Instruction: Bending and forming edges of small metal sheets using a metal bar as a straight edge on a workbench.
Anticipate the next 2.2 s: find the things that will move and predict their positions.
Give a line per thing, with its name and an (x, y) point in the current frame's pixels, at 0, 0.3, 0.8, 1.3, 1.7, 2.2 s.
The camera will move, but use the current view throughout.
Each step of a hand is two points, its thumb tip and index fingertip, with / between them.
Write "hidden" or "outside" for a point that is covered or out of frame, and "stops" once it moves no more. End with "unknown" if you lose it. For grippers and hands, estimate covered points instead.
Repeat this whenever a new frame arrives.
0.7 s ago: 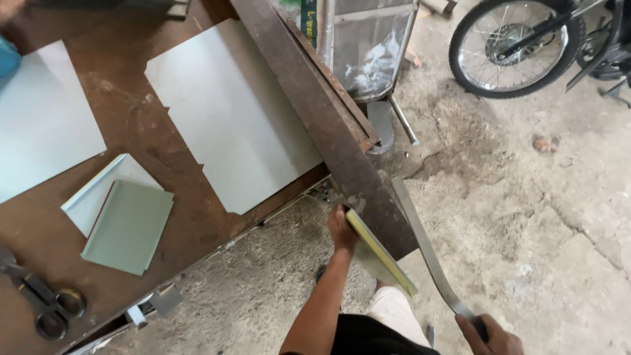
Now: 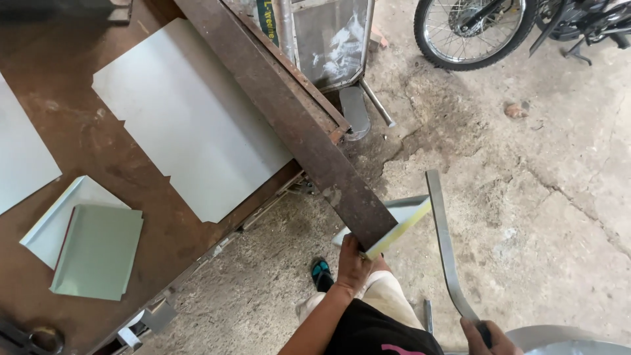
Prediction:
small metal sheet with yellow folded edge: (396, 227) (404, 210) (404, 215) (408, 213) (409, 212) (404, 210)
curved flat metal striking bar: (447, 256) (407, 274) (404, 279) (404, 282) (400, 277) (384, 285)
left hand: (378, 245)/(369, 232) (375, 238)/(361, 222) (371, 240)/(361, 222) (380, 238)/(371, 223) (384, 241)/(376, 237) (382, 238)/(367, 235)
right hand: (465, 321)/(473, 331) (447, 337)/(460, 334) (442, 338)/(459, 345) (439, 343)/(448, 339) (438, 337)/(444, 335) (420, 340)/(427, 350)

